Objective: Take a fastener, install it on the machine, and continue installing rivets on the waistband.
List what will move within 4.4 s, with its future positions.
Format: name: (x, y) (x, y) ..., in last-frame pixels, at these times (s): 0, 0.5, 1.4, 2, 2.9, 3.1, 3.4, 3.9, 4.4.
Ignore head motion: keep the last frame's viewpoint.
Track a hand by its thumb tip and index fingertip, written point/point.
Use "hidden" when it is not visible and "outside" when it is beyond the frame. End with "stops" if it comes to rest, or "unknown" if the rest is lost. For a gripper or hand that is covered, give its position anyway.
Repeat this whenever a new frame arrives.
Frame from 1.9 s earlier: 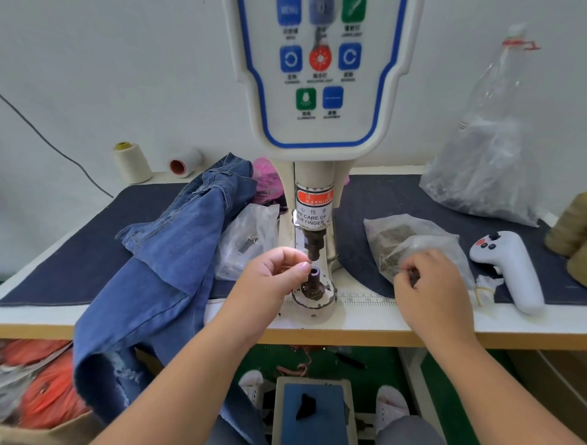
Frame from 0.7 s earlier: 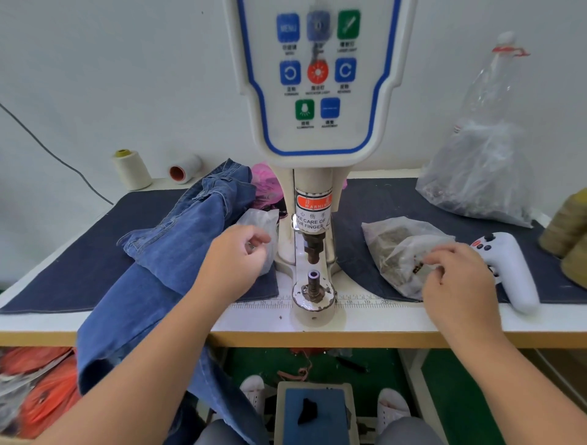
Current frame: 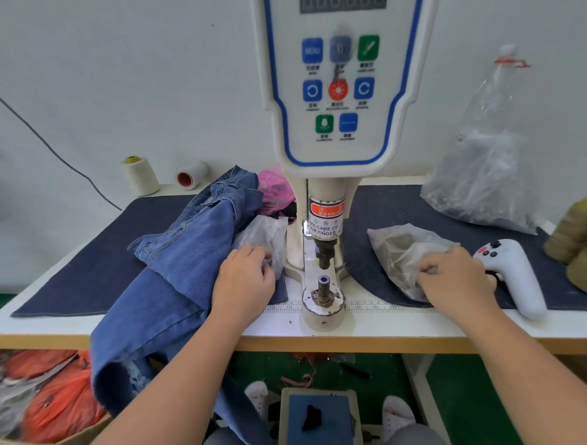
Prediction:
blue denim jeans: (183, 271) (183, 271) (183, 271) (183, 271) (183, 271) (183, 271) (183, 271) (183, 271) (211, 264)
small metal rivet: hidden hidden (344, 270) (325, 270) (325, 270) (324, 269) (324, 267) hidden hidden
left hand: (264, 264)/(268, 257) (264, 263)/(268, 258) (264, 264)/(268, 259) (265, 263)/(269, 259) (265, 263)/(268, 260) (265, 263)/(269, 260) (265, 263)/(269, 259) (263, 261)/(269, 252) (217, 222)/(191, 212)
right hand: (423, 274)/(413, 281) (420, 262)/(412, 267) (342, 274)/(343, 268) (324, 275)/(325, 261) (328, 279)/(331, 268) (331, 281)/(334, 271) (336, 292)/(336, 268) (362, 299)/(356, 281) (377, 309)/(369, 294)

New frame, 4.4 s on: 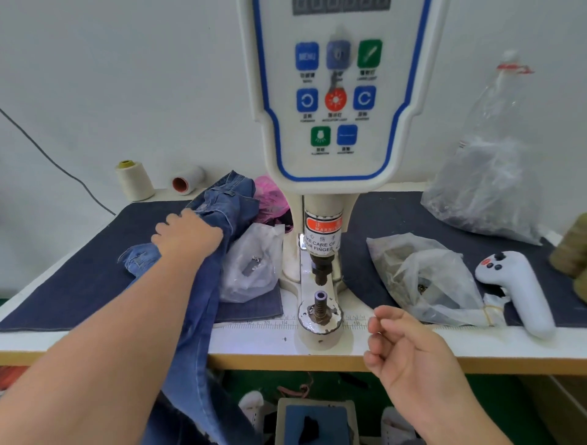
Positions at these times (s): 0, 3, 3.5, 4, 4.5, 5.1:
blue denim jeans: (204, 275) outside outside (456, 441) (397, 403) outside
left hand: (211, 231)/(184, 220) outside/(323, 436) (405, 412)/(438, 391) outside/(398, 380) (350, 284)/(375, 276) (384, 300)/(356, 297)
right hand: (377, 328)/(368, 311) outside/(586, 331) outside/(394, 322) unknown

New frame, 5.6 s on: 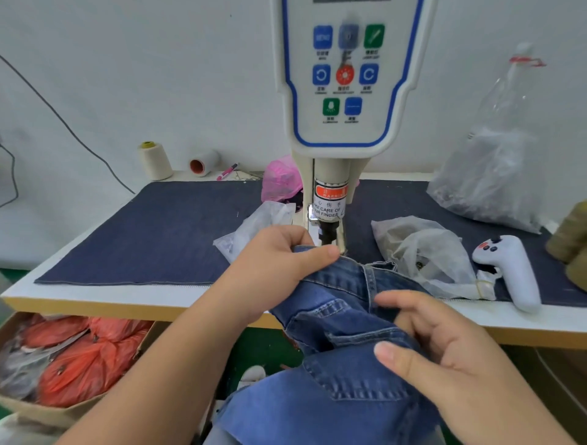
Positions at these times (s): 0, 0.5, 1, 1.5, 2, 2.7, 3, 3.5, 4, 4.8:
blue denim jeans: (339, 362) (347, 354) (349, 348) (372, 347) (409, 334) (440, 361) (378, 346) (292, 364) (332, 368) (332, 356)
left hand: (342, 248)/(311, 264) (334, 229)/(304, 252) (349, 208)/(328, 236) (342, 338)/(349, 315) (384, 336)/(359, 296) (454, 331)/(419, 327) (357, 316)/(321, 305) (310, 323)/(297, 311) (320, 352)/(323, 269) (314, 340)/(338, 322)
right hand: (364, 353)/(364, 305) (395, 329)/(379, 299) (392, 356)/(393, 335) (414, 331)/(398, 324) (437, 301)/(461, 285) (419, 285)/(405, 283) (390, 297)/(392, 290) (313, 434)/(309, 398) (353, 377)/(343, 343) (337, 385)/(313, 343)

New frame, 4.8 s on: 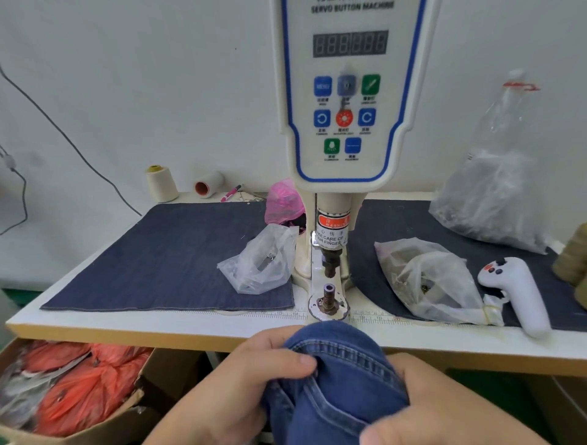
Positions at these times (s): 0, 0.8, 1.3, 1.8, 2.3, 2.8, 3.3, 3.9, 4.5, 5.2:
blue denim jeans: (338, 390) (340, 344) (339, 336) (350, 335) (345, 341) (340, 340) (347, 341) stops
left hand: (319, 375)/(343, 353) (310, 296)/(322, 290) (313, 289)/(322, 278) (335, 274)/(335, 279) (325, 276)/(322, 284) (321, 285)/(320, 282) (322, 281)/(321, 274) (323, 279)/(322, 276) stops
right hand: (344, 422)/(318, 375) (349, 305)/(341, 289) (351, 294)/(344, 270) (370, 287)/(367, 271) (374, 295)/(373, 281) (348, 301)/(343, 290) (369, 303)/(359, 289) (345, 306)/(350, 285) (351, 295)/(357, 286) (349, 293)/(359, 286)

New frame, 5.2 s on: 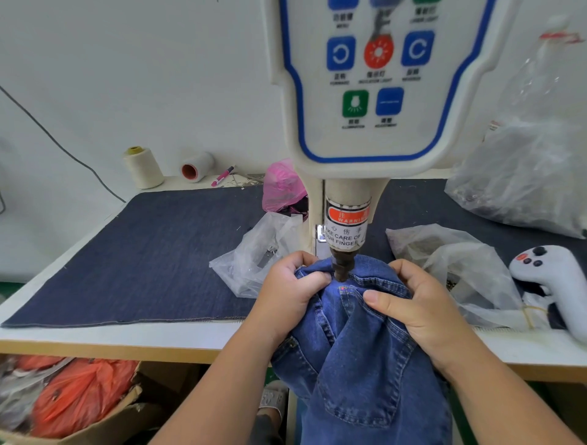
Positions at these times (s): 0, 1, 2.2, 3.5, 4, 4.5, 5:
blue denim jeans: (362, 353) (362, 357) (362, 358) (361, 360) (361, 356) (360, 360) (362, 369)
small metal rivet: hidden hidden hidden (341, 289) (341, 290) (339, 290) (331, 310)
left hand: (327, 279)/(325, 277) (327, 280)/(325, 276) (327, 280)/(326, 276) (327, 280)/(327, 273) (327, 280)/(326, 274) (326, 281)/(326, 274) (321, 291)/(323, 284)
right hand: (363, 297)/(375, 287) (358, 298)/(373, 289) (366, 297)/(373, 287) (367, 295)/(373, 286) (365, 296)/(373, 288) (358, 300)/(372, 291) (367, 313)/(376, 302)

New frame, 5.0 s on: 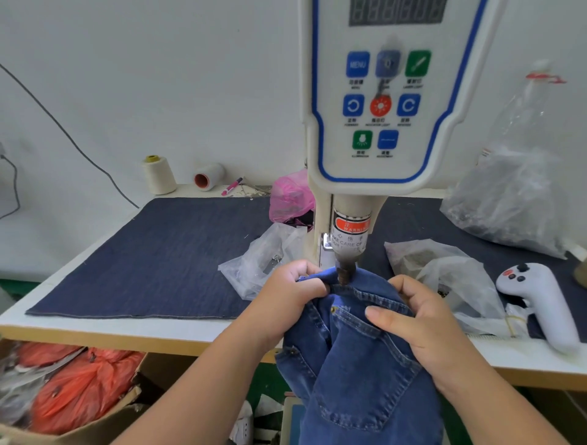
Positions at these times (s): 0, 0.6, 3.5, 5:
blue denim jeans: (360, 362) (356, 379) hidden (288, 381)
left hand: (325, 293)/(327, 286) (331, 323)/(331, 306) unknown
right hand: (366, 313)/(374, 304) (349, 331)/(360, 323) unknown

